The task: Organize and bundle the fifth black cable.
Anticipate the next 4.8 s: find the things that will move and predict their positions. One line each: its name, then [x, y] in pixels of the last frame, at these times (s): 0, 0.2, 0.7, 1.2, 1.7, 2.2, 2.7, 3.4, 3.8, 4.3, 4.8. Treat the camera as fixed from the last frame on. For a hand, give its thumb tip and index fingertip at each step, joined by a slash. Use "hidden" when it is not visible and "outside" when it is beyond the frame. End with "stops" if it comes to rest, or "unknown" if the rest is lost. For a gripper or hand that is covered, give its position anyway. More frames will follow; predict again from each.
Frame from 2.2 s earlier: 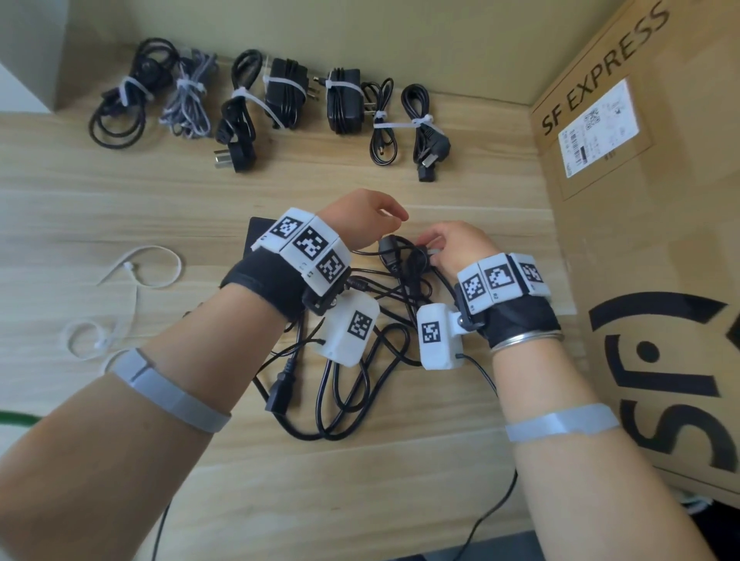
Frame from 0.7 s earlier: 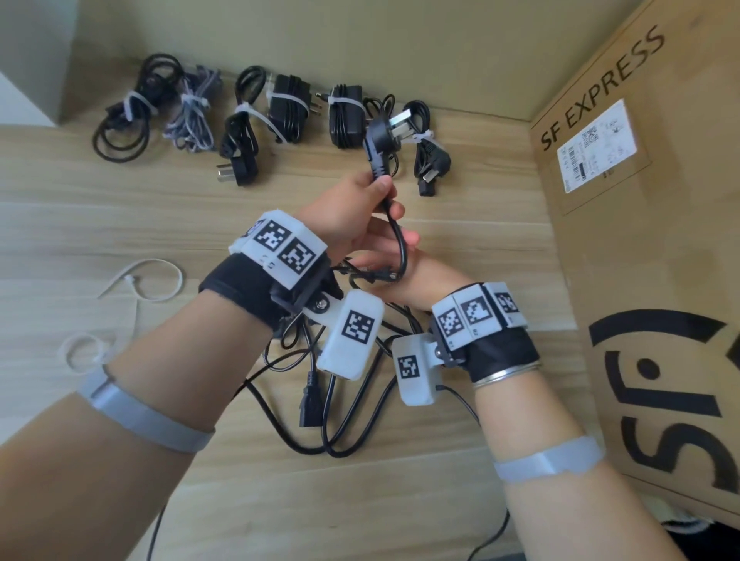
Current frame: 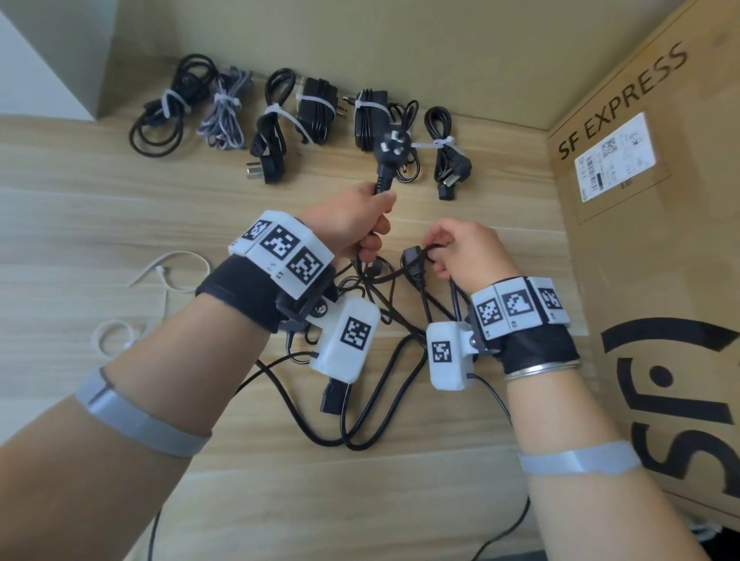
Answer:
black power cable with three-pin plug: [384, 231] [397, 229] [400, 220] [392, 218] [384, 225] [376, 245] [399, 239] [328, 204] [223, 206] [158, 219] [195, 207]
white zip tie: [176, 268] [176, 268] [176, 268] [176, 268] [176, 268] [176, 268] [176, 268] [176, 268] [196, 261] [222, 252] [247, 243]
left hand: [393, 190]/[393, 208] [415, 227]/[391, 239] [403, 211]/[402, 224] [391, 214]/[390, 218] [383, 206]/[390, 225] [362, 238]/[360, 248] [418, 270]/[392, 260] [357, 221]/[336, 224] [233, 189]/[225, 216] [155, 202]/[141, 231] [191, 184]/[188, 208]
right hand: [428, 248]/[419, 240] [443, 206]/[450, 241] [414, 253]/[402, 253] [426, 251]/[405, 257] [406, 272]/[375, 269] [404, 244]/[401, 241] [435, 207]/[419, 194] [371, 163]/[344, 143] [264, 201]/[230, 199] [173, 301]/[168, 297] [236, 230]/[218, 234]

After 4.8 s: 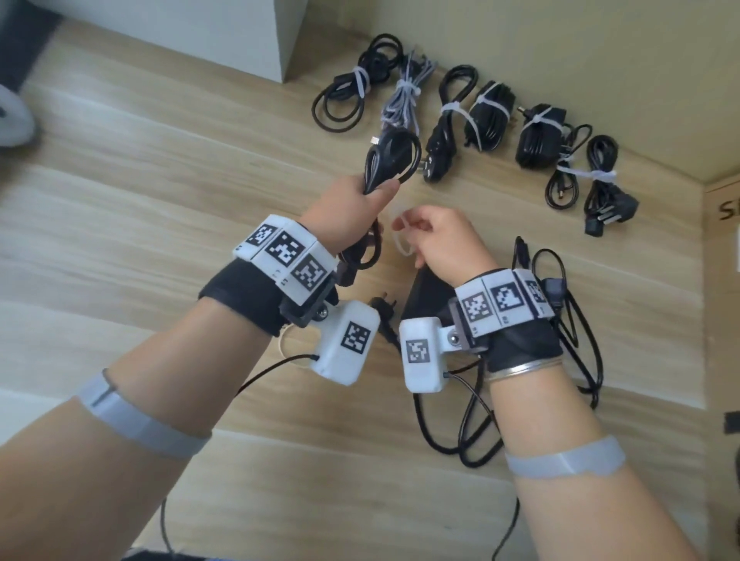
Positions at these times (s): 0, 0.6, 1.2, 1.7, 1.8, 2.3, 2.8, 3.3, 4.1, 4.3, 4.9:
black power cable with three-pin plug: [379, 194] [395, 218] [397, 229] [393, 241] [394, 242] [395, 243] [394, 245] [392, 244] [394, 243] [394, 244] [400, 240]
white zip tie: [401, 237] [413, 244] [410, 207] [409, 213] [409, 213] [410, 214] [405, 216] [406, 214] [408, 216] [407, 217] [413, 228]
left hand: [395, 175]/[387, 198] [405, 217]/[391, 230] [410, 239]/[408, 194] [387, 206]/[396, 218] [387, 206]/[396, 218] [391, 206]/[401, 223] [393, 203]/[400, 217] [393, 209]/[398, 219] [397, 214]/[404, 225] [400, 215]/[405, 221] [406, 230]/[403, 226]
right hand: [407, 225]/[389, 225] [425, 236]/[429, 236] [407, 216]/[412, 219] [415, 217]/[415, 222] [416, 216]/[416, 222] [418, 217]/[416, 220] [412, 217]/[410, 221] [412, 216]/[408, 218] [416, 216]/[412, 221] [411, 219]/[408, 222] [453, 218]/[451, 239]

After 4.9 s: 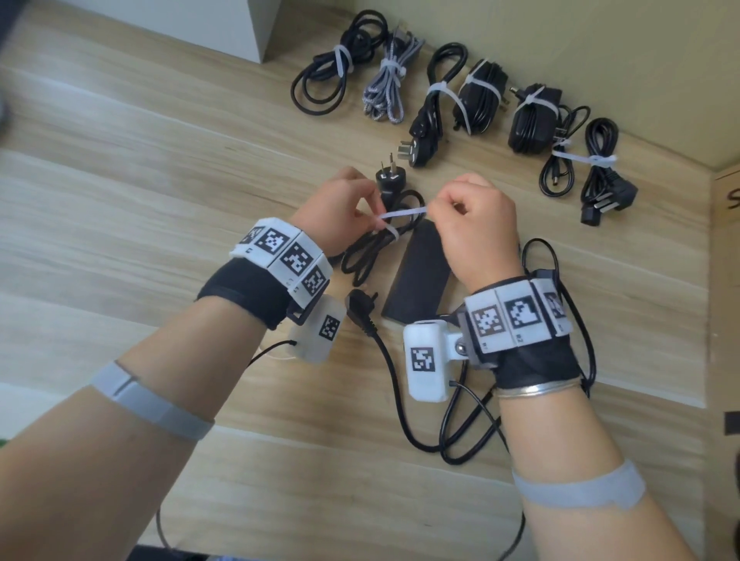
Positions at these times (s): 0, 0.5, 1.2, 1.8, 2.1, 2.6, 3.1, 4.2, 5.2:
black power cable with three-pin plug: [380, 228] [375, 227] [405, 203] [491, 225] [505, 232] [508, 235] [503, 245] [514, 247] [500, 257]
white zip tie: [394, 216] [401, 210] [413, 200] [498, 226] [514, 233] [513, 235] [507, 247] [520, 255] [505, 262]
left hand: [387, 218]/[382, 214] [373, 223]/[373, 217] [405, 203]/[391, 201] [476, 212]/[478, 199] [477, 224]/[497, 232] [491, 224]/[498, 224] [489, 227]/[494, 229] [517, 242]/[495, 241] [488, 238]/[482, 254]
right hand: [433, 204]/[431, 227] [370, 202]/[393, 235] [439, 195]/[428, 208] [486, 245]/[473, 244] [499, 248]/[483, 245] [500, 252]/[485, 240] [500, 261]/[480, 248] [518, 259]/[505, 270] [515, 259]/[497, 253]

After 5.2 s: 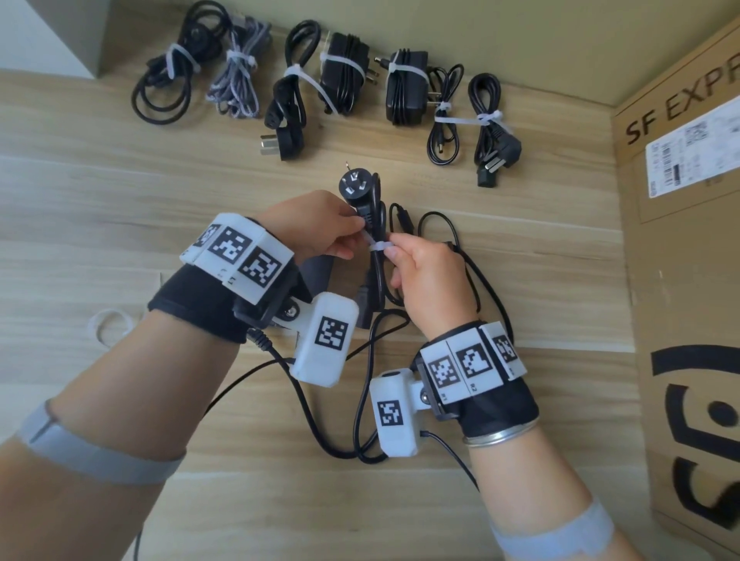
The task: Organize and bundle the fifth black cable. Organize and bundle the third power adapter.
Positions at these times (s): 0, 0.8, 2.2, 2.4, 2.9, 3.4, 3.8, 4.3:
black power cable with three-pin plug: [372, 241] [381, 232] [581, 145] [560, 141] [534, 139] stops
white zip tie: [378, 244] [387, 238] [590, 147] [568, 138] [544, 132] [544, 134] stops
left hand: [365, 222]/[365, 240] [376, 218]/[372, 226] [586, 141]/[583, 124] [564, 135]/[567, 119] [543, 124]/[553, 111] [523, 119]/[543, 113] [478, 144]/[497, 141] [393, 213]/[409, 203]
right hand: [392, 239]/[379, 236] [382, 245]/[377, 224] [587, 153]/[580, 137] [573, 145]/[568, 129] [543, 136]/[536, 127] [565, 145]/[550, 132] [519, 171]/[499, 161] [444, 249]/[444, 228]

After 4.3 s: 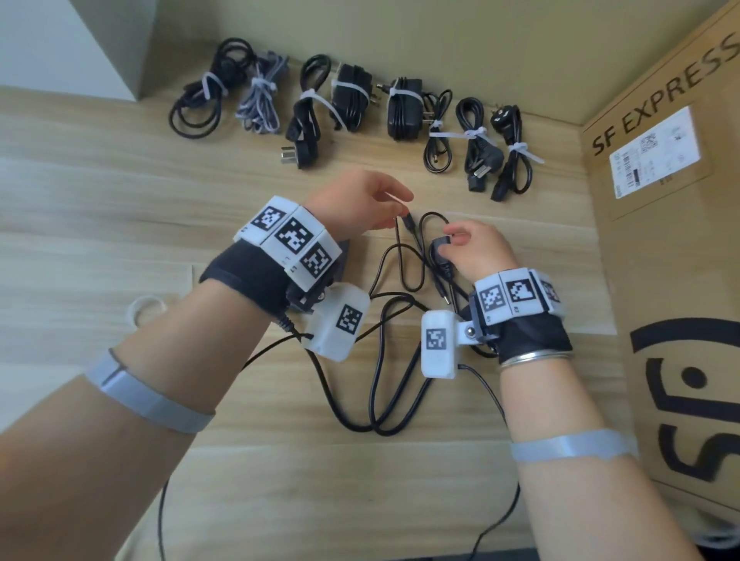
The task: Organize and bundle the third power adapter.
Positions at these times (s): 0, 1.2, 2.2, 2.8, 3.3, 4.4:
black power adapter brick with cord: [336, 264] [433, 196] [340, 214] [364, 215] [334, 216] [298, 240]
left hand: [400, 205]/[413, 198] [429, 202]/[427, 192] [385, 136]/[375, 145] [414, 188]/[413, 178] [365, 140]/[366, 142] [310, 161]/[320, 160]
right hand: [442, 242]/[442, 225] [427, 181]/[426, 178] [426, 177]/[417, 163] [399, 158]/[396, 158] [329, 246]/[330, 228] [374, 200]/[372, 163]

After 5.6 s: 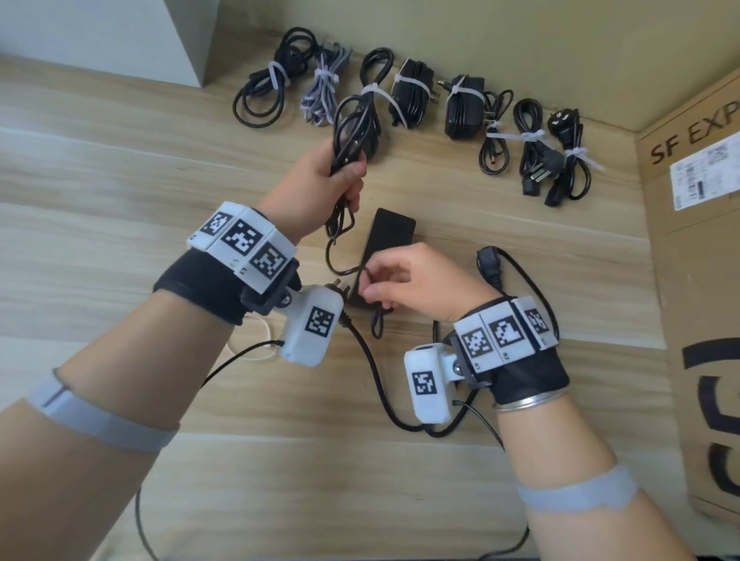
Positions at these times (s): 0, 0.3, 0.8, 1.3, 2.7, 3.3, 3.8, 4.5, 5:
black power adapter brick with cord: [376, 245] [387, 239] [387, 231] [382, 219] [234, 209] [221, 206] [307, 199] [332, 204] [326, 206]
white zip tie: [209, 299] [209, 299] [209, 299] [209, 299] [245, 295] [299, 245] [347, 201] [396, 196] [369, 210]
left hand: [359, 166]/[363, 168] [417, 273]/[409, 244] [394, 243]/[393, 246] [377, 225]/[365, 225] [241, 215]/[230, 204] [226, 210]/[216, 201] [306, 205]/[294, 193] [336, 220]/[319, 207] [316, 196]/[313, 201]
right hand: [359, 295]/[357, 292] [399, 243]/[393, 245] [409, 237]/[401, 232] [411, 212]/[407, 195] [245, 280]/[244, 275] [238, 262]/[241, 262] [378, 192]/[354, 192] [387, 181]/[393, 217] [362, 204]/[391, 222]

